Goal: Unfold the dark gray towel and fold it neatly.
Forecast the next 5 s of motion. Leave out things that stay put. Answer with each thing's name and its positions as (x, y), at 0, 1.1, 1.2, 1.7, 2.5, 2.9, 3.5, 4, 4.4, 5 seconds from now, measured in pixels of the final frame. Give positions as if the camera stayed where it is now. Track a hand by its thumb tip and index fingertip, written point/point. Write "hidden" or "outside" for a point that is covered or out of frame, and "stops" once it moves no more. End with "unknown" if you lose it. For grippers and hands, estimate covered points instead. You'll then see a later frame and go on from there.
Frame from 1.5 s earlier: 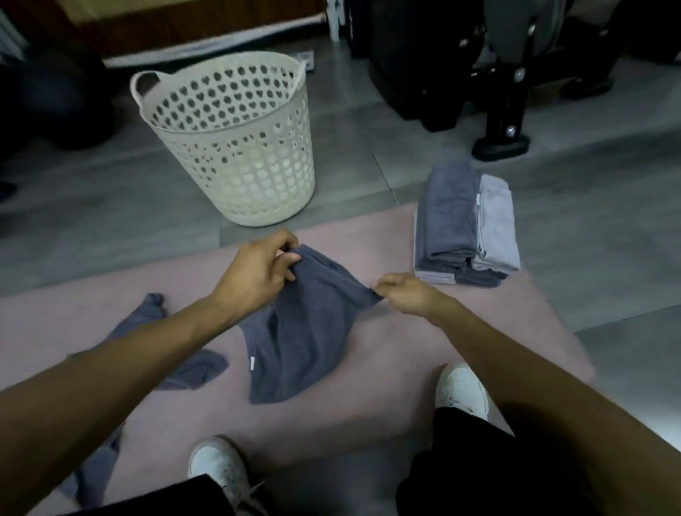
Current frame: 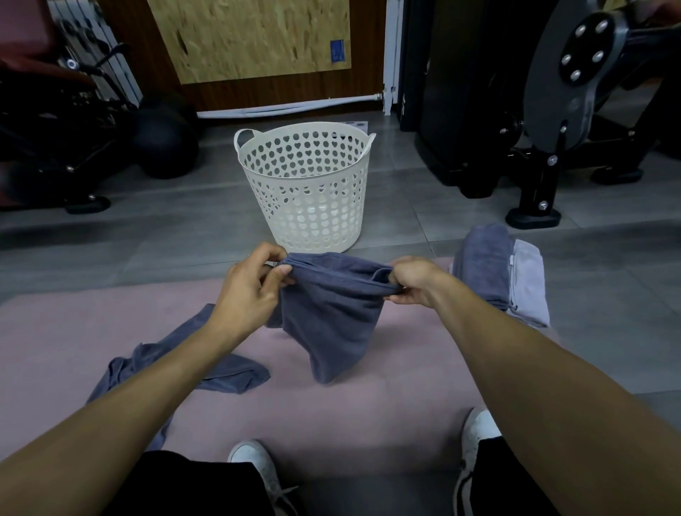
dark gray towel: (332, 309) (349, 324) (357, 328) (363, 335) (354, 315) (366, 346) (360, 252) (375, 394) (375, 449) (370, 414)
left hand: (283, 264)/(287, 265) (295, 280)/(304, 268) (294, 285)/(305, 275) (291, 284)/(311, 281) (275, 268)/(285, 267) (281, 291)/(285, 296) (302, 235)/(308, 230) (325, 436)/(328, 426) (325, 498)/(328, 495) (325, 377)/(327, 378)
right hand: (395, 286)/(380, 276) (427, 271)/(415, 278) (419, 262)/(412, 263) (435, 267)/(427, 271) (415, 241)/(412, 247) (419, 262)/(414, 270) (420, 227)/(412, 222) (449, 427)/(437, 420) (454, 480)/(448, 481) (408, 370)/(408, 370)

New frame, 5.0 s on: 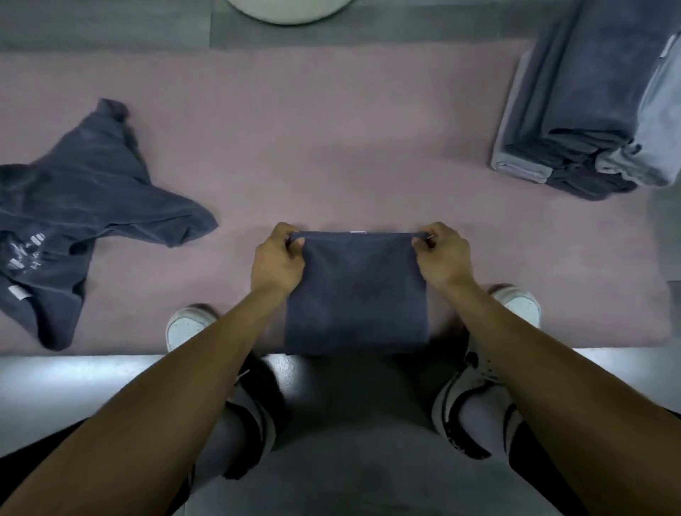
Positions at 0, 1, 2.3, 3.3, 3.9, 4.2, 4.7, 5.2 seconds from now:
dark gray towel: (356, 291) (354, 280) (358, 299) (360, 298) (363, 292) (361, 296) (367, 302) (388, 337)
left hand: (295, 239)/(299, 240) (353, 292)/(344, 252) (317, 337)/(339, 313) (304, 271)/(290, 268) (346, 293)/(335, 257) (338, 297)/(343, 255) (341, 304)/(344, 264) (350, 333)/(342, 295)
right hand: (420, 237)/(419, 236) (363, 294)/(367, 259) (405, 363)/(392, 324) (410, 269)/(424, 267) (377, 285)/(385, 257) (375, 290)/(383, 258) (386, 301)/(384, 274) (413, 320)/(408, 280)

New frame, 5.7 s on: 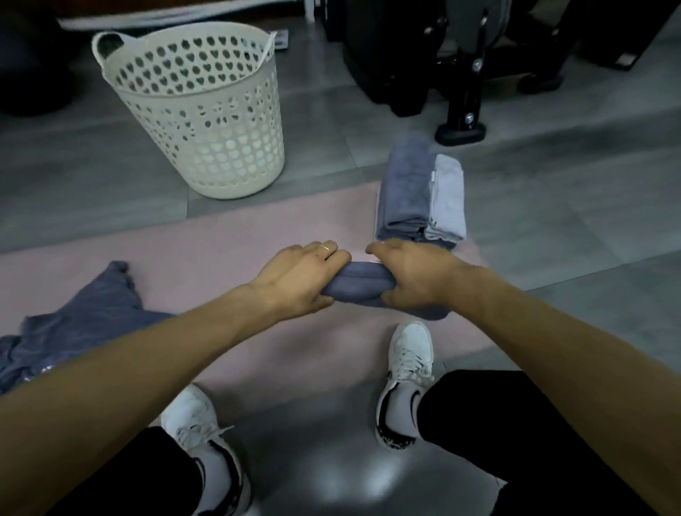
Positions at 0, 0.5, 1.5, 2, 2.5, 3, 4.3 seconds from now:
dark gray towel: (362, 285) (455, 213) (448, 183) stops
left hand: (326, 294)/(335, 264) (414, 213)/(417, 172) (415, 199)/(415, 171) (409, 204)/(417, 162) (400, 213)/(417, 164) (402, 193)/(412, 171) (105, 359)/(114, 360)
right hand: (377, 295)/(370, 258) (464, 223)/(477, 216) (448, 191)/(446, 179) (426, 208)/(432, 181) (434, 211)/(437, 162) (439, 189)/(437, 176) (161, 305)/(155, 308)

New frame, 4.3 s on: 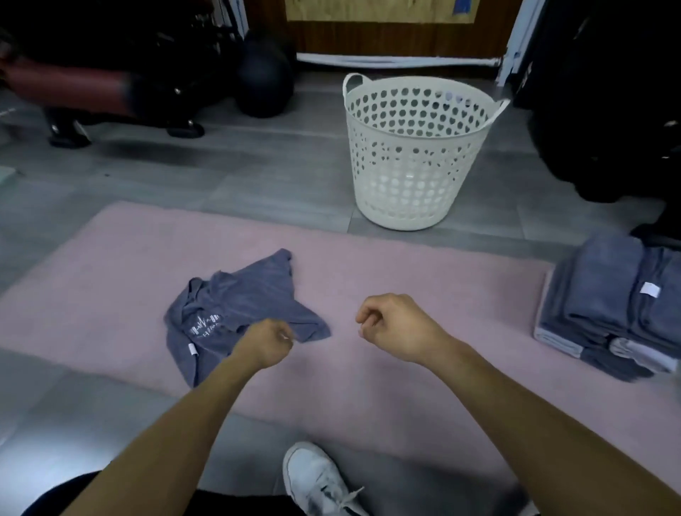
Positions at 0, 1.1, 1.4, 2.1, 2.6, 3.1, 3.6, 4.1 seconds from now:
dark gray towel with white logo: (236, 309) (259, 322) (341, 322) (421, 344) (415, 319) (415, 312) (386, 281) (394, 314)
left hand: (282, 342)/(286, 345) (363, 324)/(367, 322) (427, 283)/(435, 286) (587, 267)/(588, 253) (536, 215)/(543, 217) (501, 242)/(489, 247) (458, 197)/(448, 199) (422, 236)/(412, 246)
right hand: (368, 325)/(360, 324) (402, 331)/(394, 308) (492, 270)/(491, 282) (638, 249)/(652, 274) (541, 297)/(537, 295) (535, 241)/(543, 240) (527, 283)/(513, 285) (589, 223)/(586, 226)

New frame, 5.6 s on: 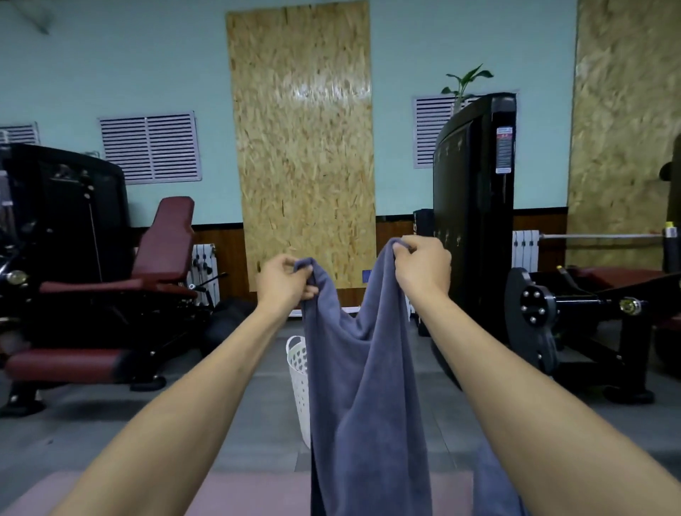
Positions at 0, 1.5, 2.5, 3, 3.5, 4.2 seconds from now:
dark gray towel with white logo: (364, 394) outside outside outside outside outside
left hand: (304, 266)/(303, 268) (320, 392)/(321, 392) outside outside (340, 509)/(328, 504) outside
right hand: (403, 240)/(390, 249) (430, 372)/(426, 387) (394, 512)/outside outside outside outside

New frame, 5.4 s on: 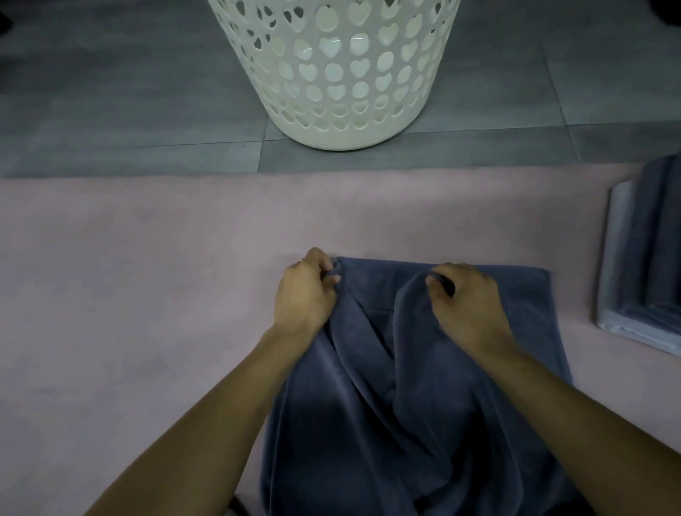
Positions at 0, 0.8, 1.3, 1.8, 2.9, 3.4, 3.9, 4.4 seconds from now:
dark gray towel with white logo: (410, 394) (477, 398) (468, 419) hidden hidden outside outside outside
left hand: (329, 273)/(330, 271) (467, 288)/(470, 292) (445, 278)/(446, 282) unknown
right hand: (435, 277)/(431, 283) (538, 273)/(536, 277) (536, 269)/(543, 267) unknown

